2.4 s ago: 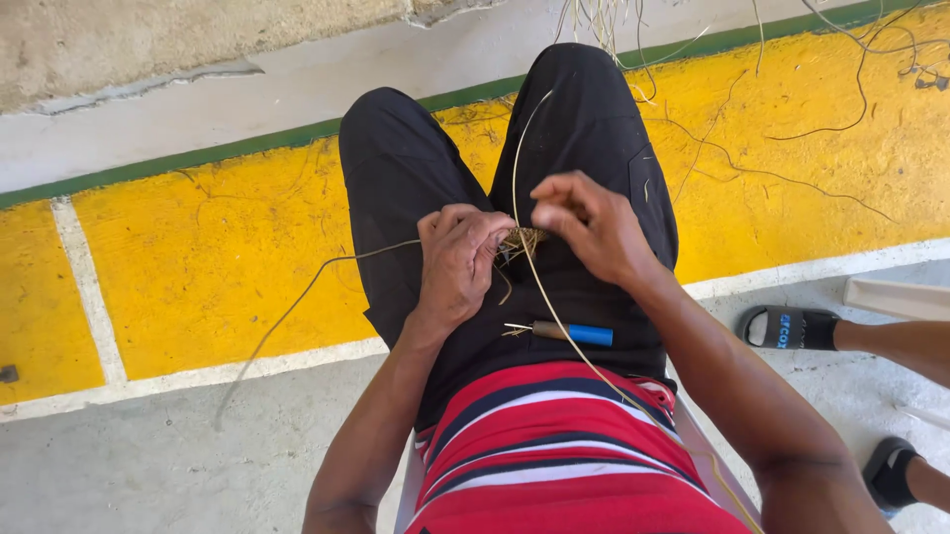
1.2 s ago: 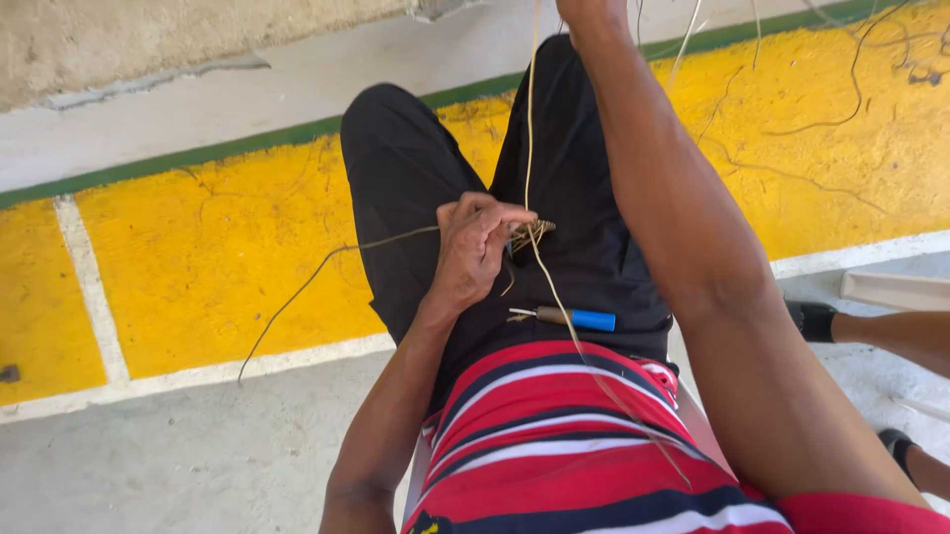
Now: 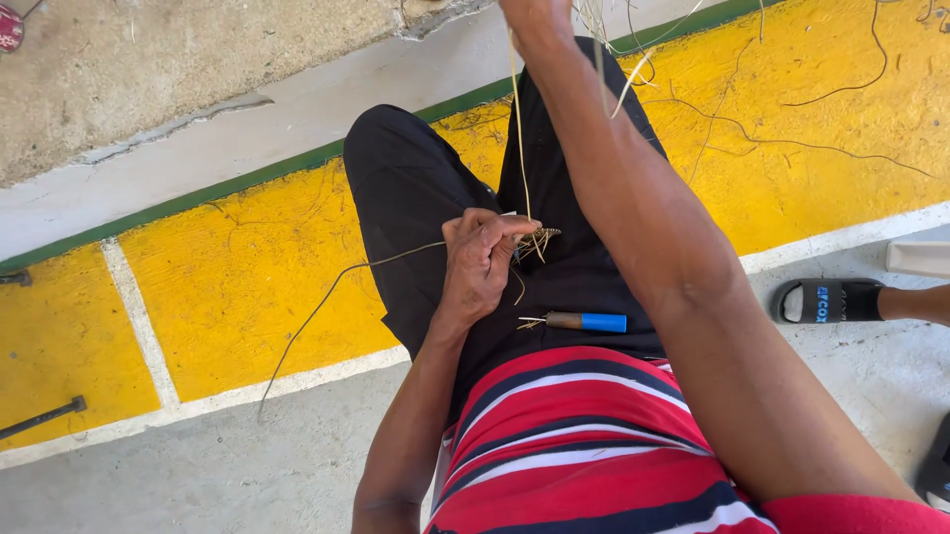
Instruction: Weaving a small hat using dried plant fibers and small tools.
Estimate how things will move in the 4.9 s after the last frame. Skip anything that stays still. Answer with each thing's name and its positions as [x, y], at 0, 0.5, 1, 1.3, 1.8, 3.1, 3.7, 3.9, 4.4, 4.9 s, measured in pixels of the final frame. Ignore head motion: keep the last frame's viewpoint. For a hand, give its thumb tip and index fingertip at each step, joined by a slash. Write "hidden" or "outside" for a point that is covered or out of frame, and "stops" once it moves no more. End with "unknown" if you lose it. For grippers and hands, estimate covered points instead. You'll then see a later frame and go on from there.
small woven fiber hat: [531, 239] [530, 233] [527, 228] [519, 232] [528, 233] [515, 234] [516, 234] [513, 232] [511, 227] [527, 230]
blue-handled awl: [583, 320] [583, 320] [583, 320] [583, 320] [583, 320] [583, 320] [583, 320] [583, 320] [583, 320] [562, 280]
long pale fiber strand: hidden hidden [540, 121] [601, 276] [599, 184] [591, 237] [609, 258] [599, 247] [607, 259] [524, 153]
left hand: [525, 232]/[533, 224] [536, 230]/[533, 219] [525, 216]/[520, 205] [527, 223]/[524, 214] [518, 206]/[518, 214] [530, 225]/[523, 208] [529, 225]/[524, 210] [529, 226]/[524, 209] [522, 222]/[514, 208] [534, 230]/[522, 214]

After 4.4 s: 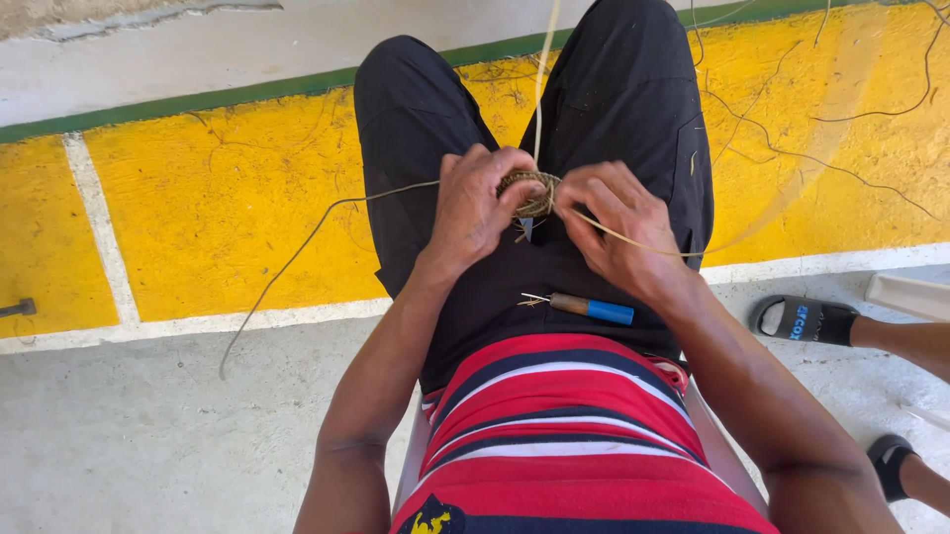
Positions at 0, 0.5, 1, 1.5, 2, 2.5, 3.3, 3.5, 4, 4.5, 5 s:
small woven fiber hat: [527, 193] [544, 197] [548, 198] [555, 206] [551, 206] [557, 211] [536, 198] [533, 198] [535, 205] [533, 210] [545, 216]
blue-handled awl: [588, 307] [572, 255] [571, 235] [573, 252] [576, 237] [563, 231] [566, 300] stops
long pale fiber strand: [623, 239] [556, 114] [595, 111] [647, 241] [676, 255] [632, 262] [613, 268] [610, 263] [609, 262] [611, 280] [592, 306]
left hand: [540, 188]/[534, 173] [552, 199]/[542, 180] [550, 203]/[546, 183] [545, 210]/[550, 192] [554, 212]/[547, 192] [553, 212]/[553, 196] [545, 203]/[543, 183] [543, 200]/[544, 179] [535, 210]/[547, 179] [528, 206]/[543, 177] [531, 229]/[531, 206]
right hand: [564, 222]/[566, 209] [576, 285]/[577, 276] [575, 233]/[580, 225] [576, 228]/[576, 226] [584, 235]/[589, 229] [567, 234]/[574, 228] [556, 215]/[560, 206] [552, 215]/[556, 206] [550, 214]/[554, 202] [548, 220]/[550, 208] [560, 200]/[556, 188]

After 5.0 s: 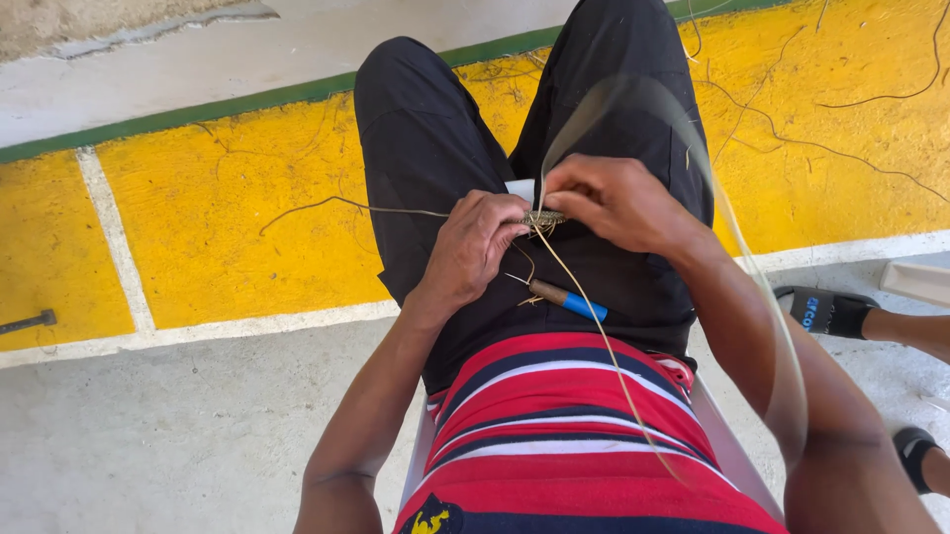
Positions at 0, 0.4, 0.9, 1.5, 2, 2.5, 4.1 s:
long pale fiber strand: [591, 309] [597, 312] [650, 144] [628, 263] [569, 303] [504, 107] hidden
left hand: [527, 233]/[526, 210] [530, 227]/[525, 218] [530, 222]/[533, 211] [530, 206]/[539, 196] [532, 212]/[546, 201] [524, 209]/[542, 199] [527, 190]/[536, 186]
right hand: [556, 203]/[552, 191] [542, 215]/[542, 208] [547, 200]/[544, 203] [567, 165]/[553, 140] [555, 164]/[540, 154] [503, 24]/[518, 78] unknown

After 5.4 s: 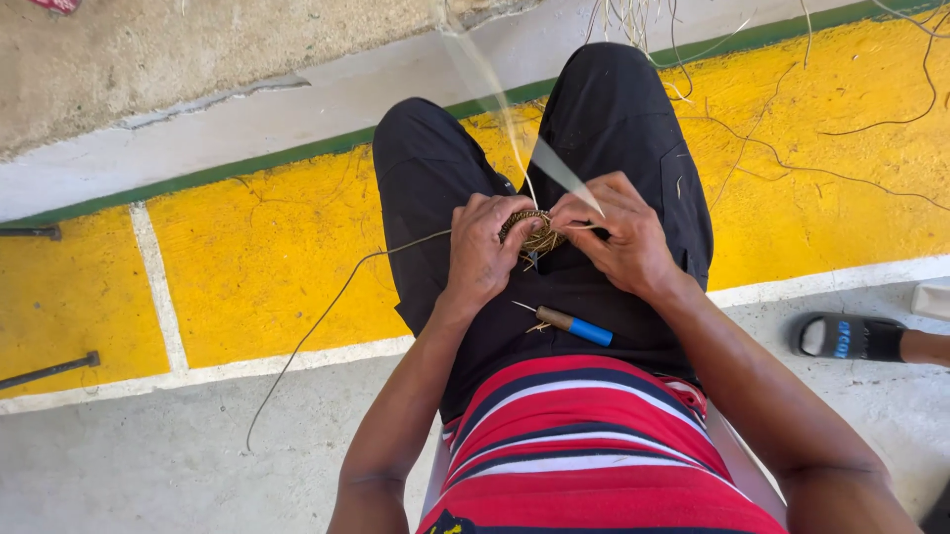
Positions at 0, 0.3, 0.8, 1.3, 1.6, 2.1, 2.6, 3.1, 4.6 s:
small woven fiber hat: [530, 230] [531, 232] [532, 233] [535, 238] [542, 244] [554, 246] [526, 238] [525, 248] [547, 234]
long pale fiber strand: [586, 223] [613, 209] [606, 224] [610, 256] [607, 299] [537, 153] [582, 247] [622, 239] [589, 249]
left hand: [539, 222]/[533, 209] [541, 225]/[536, 207] [537, 227]/[536, 206] [527, 228]/[539, 197] [526, 246]/[541, 213] [531, 256]/[553, 221] [523, 253]/[502, 237] [524, 258]/[503, 248] [538, 235]/[556, 219]
right hand: [562, 232]/[560, 221] [554, 231]/[553, 220] [552, 234]/[550, 221] [554, 241]/[549, 226] [572, 241]/[566, 234] [544, 71]/[537, 73] [552, 254]/[559, 241] [557, 259]/[553, 245] [578, 207]/[575, 200]

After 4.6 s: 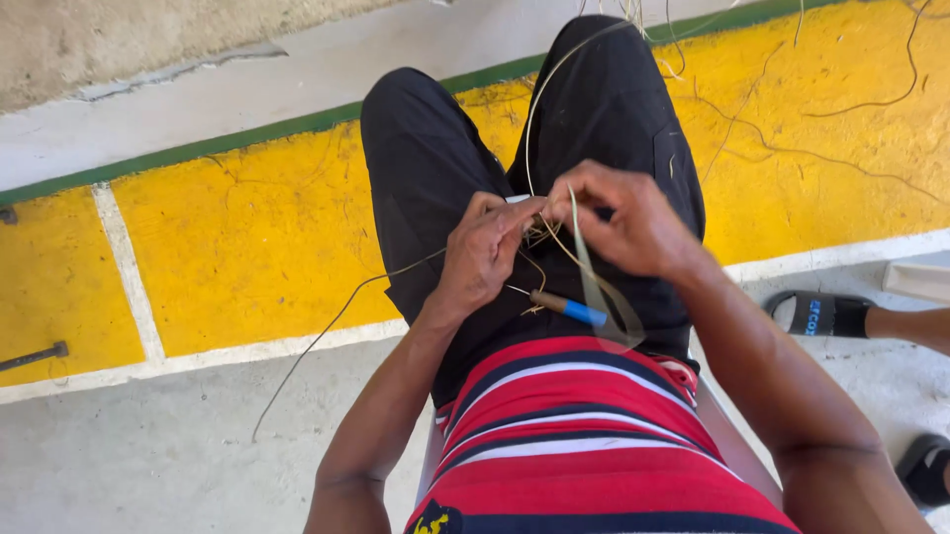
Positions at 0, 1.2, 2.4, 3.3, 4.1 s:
long pale fiber strand: [576, 245] [501, 110] [558, 207] [513, 149] [618, 216]
left hand: [523, 231]/[542, 215] [522, 237]/[542, 221] [505, 185]/[512, 197] [503, 182]/[508, 194] [522, 223]/[527, 202]
right hand: [564, 203]/[561, 195] outside [582, 215]/[571, 207] [731, 188]/[730, 189] [550, 232]/[549, 221]

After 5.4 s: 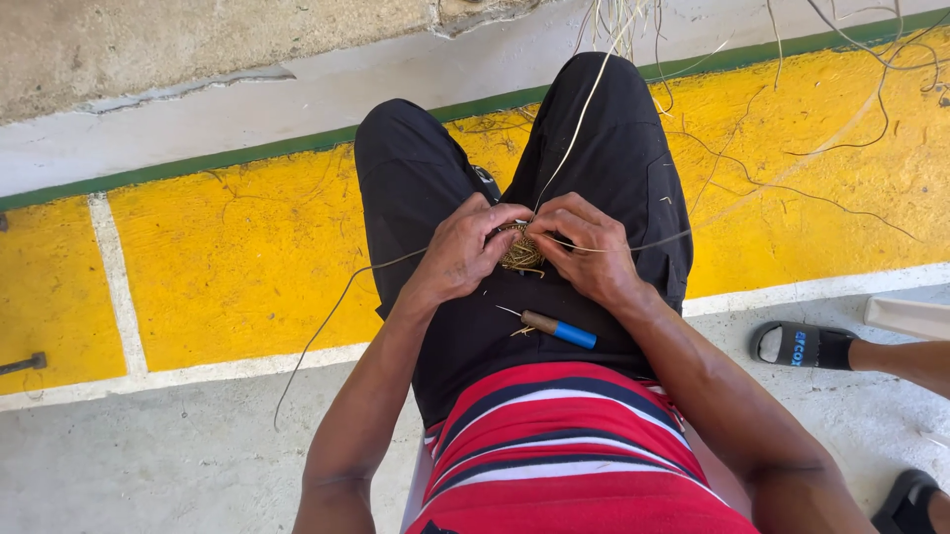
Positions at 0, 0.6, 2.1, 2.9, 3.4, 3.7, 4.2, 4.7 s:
small woven fiber hat: [520, 248] [520, 250] [539, 275] [538, 272] [542, 263] [531, 267] [532, 260] [530, 258]
long pale fiber strand: [609, 251] [614, 258] [550, 313] [570, 332] [549, 234] [538, 177] [571, 263] [547, 308]
left hand: [517, 237]/[527, 211] [517, 242]/[529, 216] [521, 281]/[518, 272] [518, 282]/[521, 272] [524, 272]/[528, 264] [521, 261]/[516, 251] [524, 264]/[521, 255] [520, 268]/[530, 254]
right hand: [535, 238]/[535, 227] [537, 247]/[538, 234] [542, 259]/[530, 255] [548, 208]/[547, 205] unknown

